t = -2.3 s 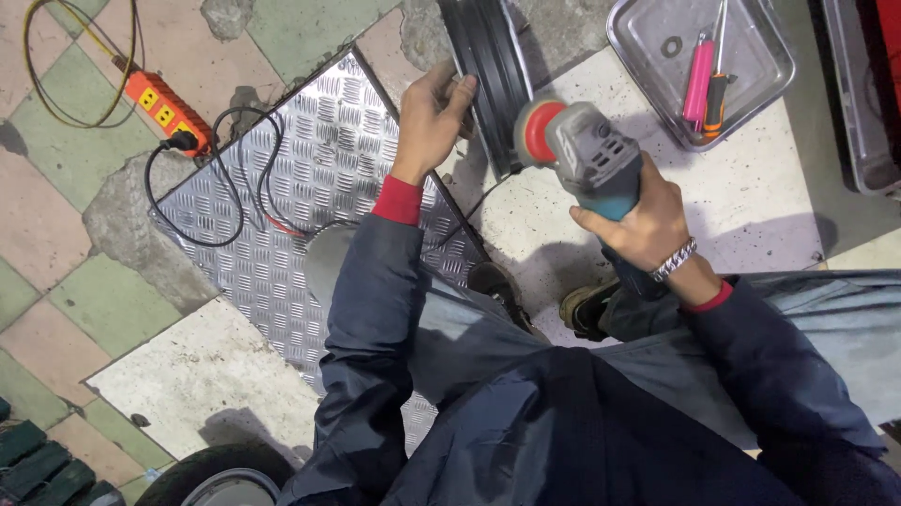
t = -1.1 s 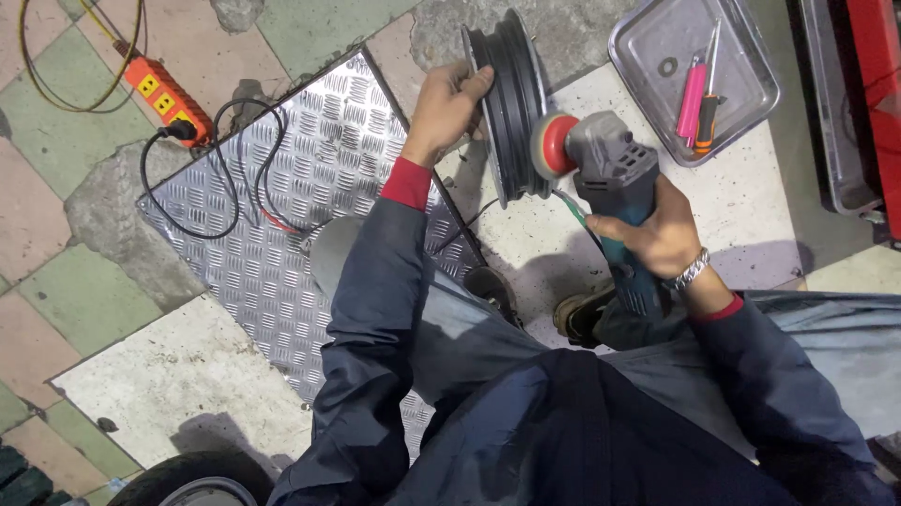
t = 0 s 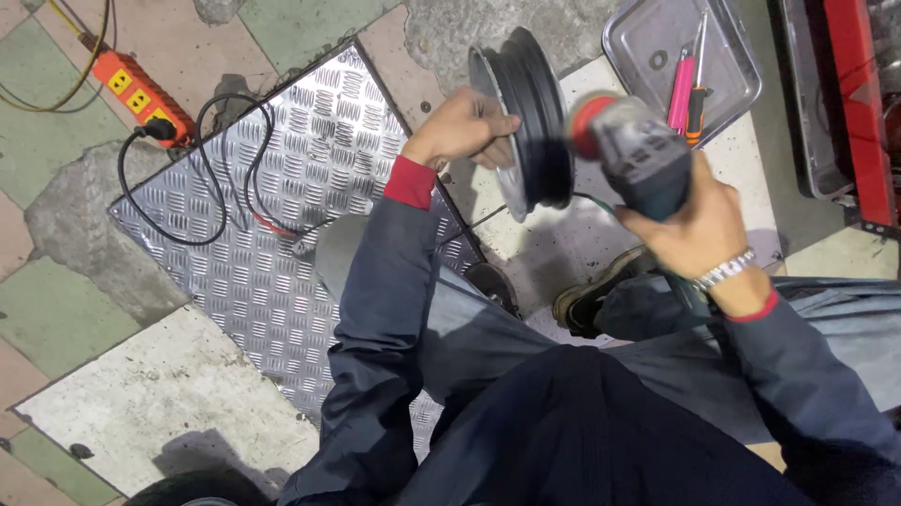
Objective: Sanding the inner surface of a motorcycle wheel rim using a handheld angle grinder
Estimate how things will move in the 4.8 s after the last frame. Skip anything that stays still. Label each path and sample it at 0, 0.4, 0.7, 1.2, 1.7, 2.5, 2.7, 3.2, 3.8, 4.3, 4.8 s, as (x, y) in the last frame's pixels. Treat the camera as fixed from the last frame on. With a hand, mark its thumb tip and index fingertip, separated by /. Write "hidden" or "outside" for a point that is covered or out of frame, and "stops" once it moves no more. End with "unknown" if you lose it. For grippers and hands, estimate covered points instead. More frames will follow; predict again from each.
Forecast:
black metal wheel rim: (524, 124) (532, 135) (515, 94) (518, 92) (515, 91) (516, 112) (514, 111) (518, 109) (507, 74) (509, 90) (508, 97)
angle grinder with red brush: (642, 166) (666, 199) (649, 203) (607, 196) (604, 186) (622, 175) (623, 170) (674, 184) (596, 179) (605, 167) (614, 156)
left hand: (524, 119)/(515, 138) (537, 96)/(515, 101) (501, 64)/(489, 83) (501, 56)/(473, 78) (504, 66)/(475, 88) (513, 117)/(491, 125) (516, 126)/(488, 132) (509, 92)/(495, 110) (495, 63)/(473, 84) (507, 93)/(491, 115) (510, 114)/(500, 105)
right hand: (621, 216)/(671, 167) (638, 240)/(686, 192) (624, 245)/(675, 199) (589, 238)/(632, 191) (592, 228)/(638, 180) (604, 220)/(649, 162) (604, 217)/(653, 146) (642, 221)/(688, 172) (577, 223)/(619, 183) (584, 212)/(630, 168) (591, 202)/(641, 152)

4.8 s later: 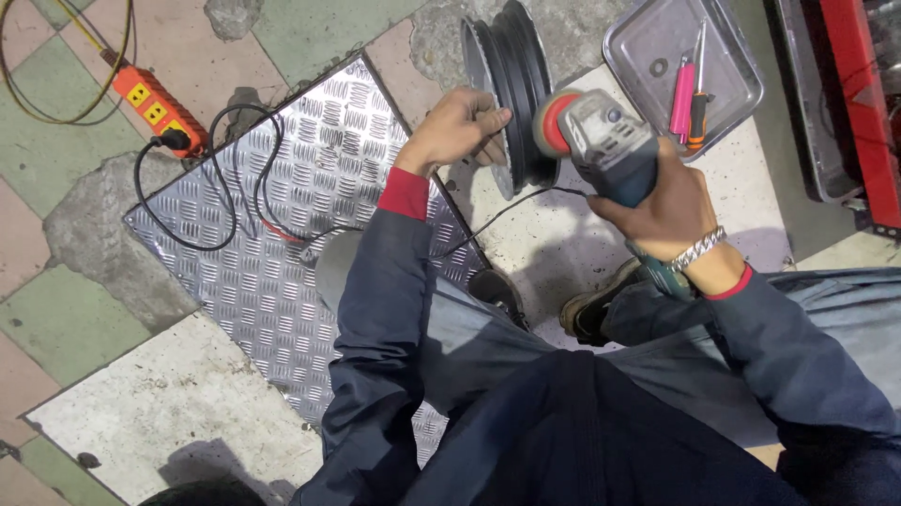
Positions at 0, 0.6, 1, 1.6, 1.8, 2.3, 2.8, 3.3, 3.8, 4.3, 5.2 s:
black metal wheel rim: (510, 100) (516, 115) (518, 122) (521, 125) (520, 129) (525, 123) (519, 94) (521, 102) (516, 106) (518, 96) (512, 88)
angle grinder with red brush: (615, 155) (647, 198) (619, 172) (633, 167) (638, 164) (684, 182) (628, 185) (633, 135) (671, 117) (665, 176) (621, 137)
left hand: (511, 115)/(501, 109) (508, 105)/(493, 115) (513, 121)/(503, 133) (518, 134)/(509, 115) (509, 144)/(511, 138) (517, 97)/(496, 115) (509, 94)/(492, 113) (514, 111)/(503, 132) (509, 121)/(501, 132) (511, 80)/(501, 92) (502, 72)/(486, 101)
right hand: (593, 201)/(642, 150) (623, 241)/(668, 195) (600, 223)/(645, 174) (611, 213)/(653, 153) (609, 202)/(645, 154) (652, 220)/(687, 190) (611, 232)/(651, 188) (596, 181)/(641, 132) (629, 154)/(678, 103) (635, 217)/(678, 172) (600, 186)/(639, 119)

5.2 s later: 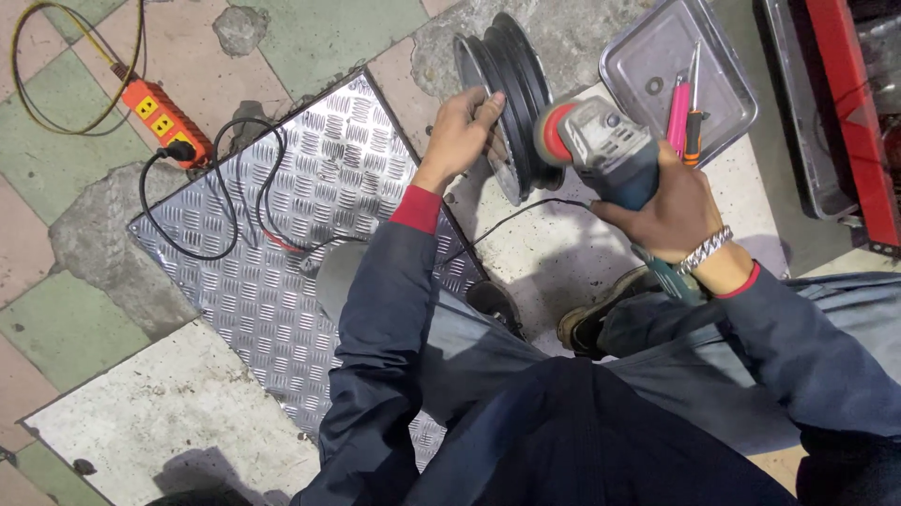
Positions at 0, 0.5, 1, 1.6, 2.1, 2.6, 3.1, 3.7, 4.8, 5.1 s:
angle grinder with red brush: (615, 157) (623, 132) (694, 154) (609, 199) (609, 171) (619, 143) (636, 137) (630, 202) (643, 180) (614, 196)
left hand: (500, 93)/(484, 121) (506, 110)/(489, 132) (505, 104)/(500, 86) (500, 83)/(485, 113) (503, 92)/(483, 120) (510, 109)/(492, 133) (509, 115)/(494, 137) (502, 82)/(478, 75) (514, 102)/(491, 121) (506, 96)/(485, 126)
right hand: (595, 205)/(633, 140) (596, 176)/(632, 114) (659, 193)/(702, 149) (596, 243)/(634, 199) (594, 222)/(638, 175) (597, 195)/(634, 133) (608, 176)/(651, 124) (614, 248)/(653, 199) (620, 229)/(664, 165) (604, 244)/(644, 198)

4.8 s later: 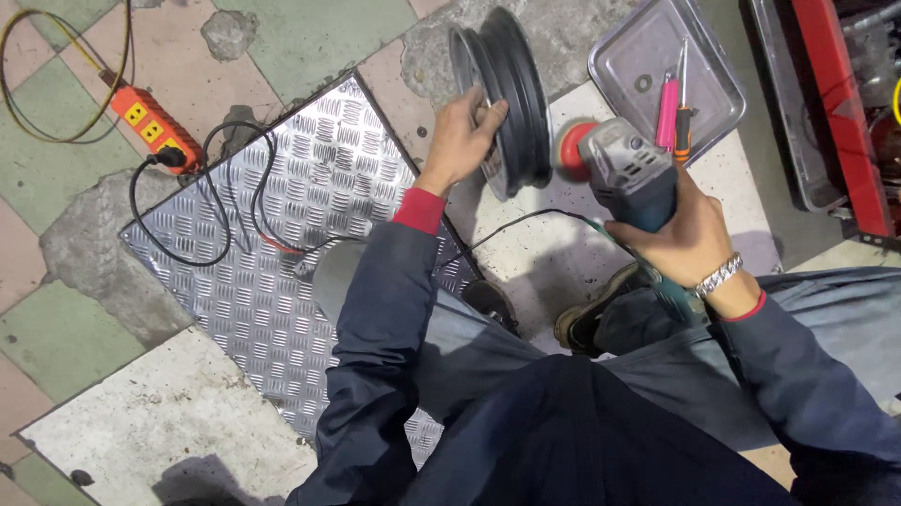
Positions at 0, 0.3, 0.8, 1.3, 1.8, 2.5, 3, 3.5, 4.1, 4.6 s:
black metal wheel rim: (501, 101) (500, 99) (497, 101) (497, 103) (507, 123) (495, 96) stops
angle grinder with red brush: (632, 179) (604, 195) (605, 185) (606, 166) (649, 171) (602, 202) (595, 202) (603, 174) (608, 178) (614, 180)
left hand: (503, 103)/(481, 122) (495, 97)/(475, 127) (498, 105)/(477, 133) (493, 115)/(487, 141) (505, 129)/(496, 146) (485, 86)/(476, 100) (488, 89)/(473, 107) (494, 98)/(471, 114) (498, 109)/(477, 122) (500, 111)/(475, 124)
right hand: (610, 228)/(652, 163) (595, 243)/(634, 196) (595, 233)/(634, 179) (599, 217)/(638, 168) (622, 213)/(665, 154) (595, 251)/(634, 215) (591, 250)/(624, 200) (593, 224)/(633, 183) (599, 226)/(645, 148) (594, 221)/(627, 169)

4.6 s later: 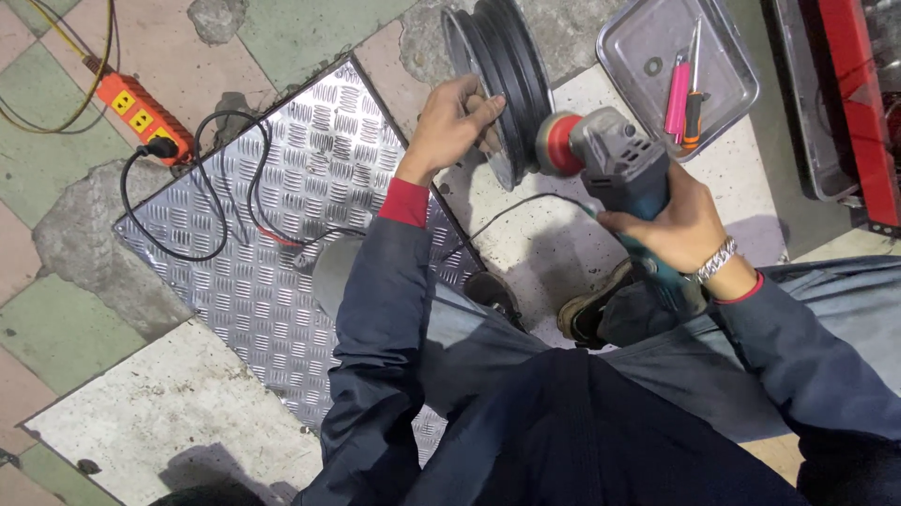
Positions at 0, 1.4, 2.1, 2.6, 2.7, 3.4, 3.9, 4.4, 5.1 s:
black metal wheel rim: (500, 90) (505, 94) (507, 95) (517, 100) (517, 98) (509, 81) (511, 88) stops
angle grinder with red brush: (625, 173) (636, 141) (631, 161) (638, 131) (646, 142) (622, 183) (598, 188) (627, 170) (606, 193)
left hand: (506, 101)/(480, 115) (509, 112)/(485, 126) (504, 115)/(495, 129) (507, 121)/(498, 133) (511, 121)/(501, 134) (495, 87)/(485, 115) (502, 86)/(498, 95) (504, 96)/(488, 112) (507, 98)/(491, 115)
right hand: (604, 216)/(638, 161) (613, 196)/(651, 125) (592, 195)/(623, 159) (597, 157)/(621, 131) (601, 177)/(623, 149) (606, 233)/(647, 191) (595, 237)/(635, 182) (617, 223)/(660, 171) (612, 240)/(643, 186)

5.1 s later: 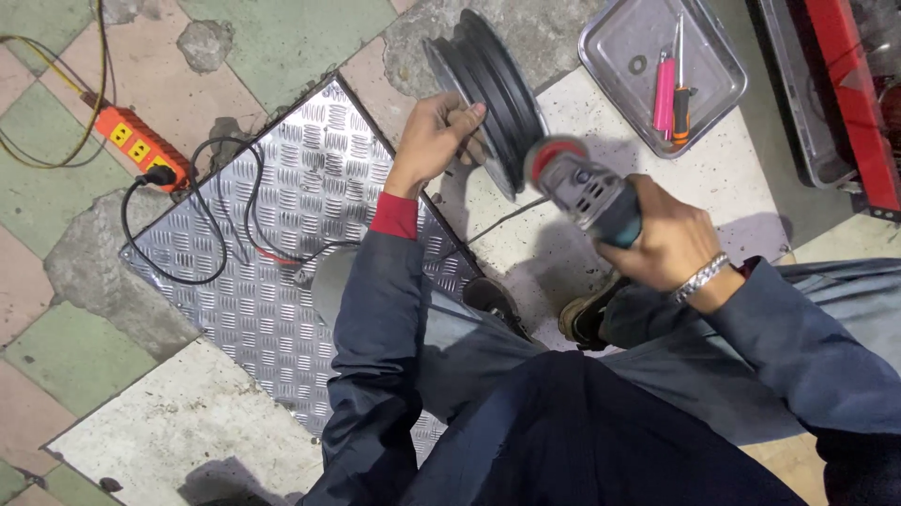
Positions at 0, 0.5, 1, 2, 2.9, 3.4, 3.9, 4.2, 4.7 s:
black metal wheel rim: (489, 104) (485, 107) (485, 108) (493, 112) (481, 101) (481, 104) (486, 114) (488, 122) (492, 129)
angle grinder with red brush: (591, 197) (605, 175) (618, 177) (653, 173) (586, 171) (592, 157) (621, 161) (614, 171) (607, 176)
left hand: (486, 110)/(472, 127) (488, 116)/(483, 132) (490, 121)/(482, 137) (483, 107)/(471, 109) (481, 108)/(460, 126) (481, 117)/(471, 130) (487, 142)/(473, 150) (491, 161)/(475, 164) (496, 174)/(482, 171)
right hand: (600, 244)/(627, 188) (598, 229)/(629, 175) (593, 219)/(624, 177) (626, 215)/(658, 172) (595, 218)/(624, 161) (582, 214)/(622, 153) (601, 215)/(644, 160) (590, 220)/(628, 171) (588, 225)/(625, 172)

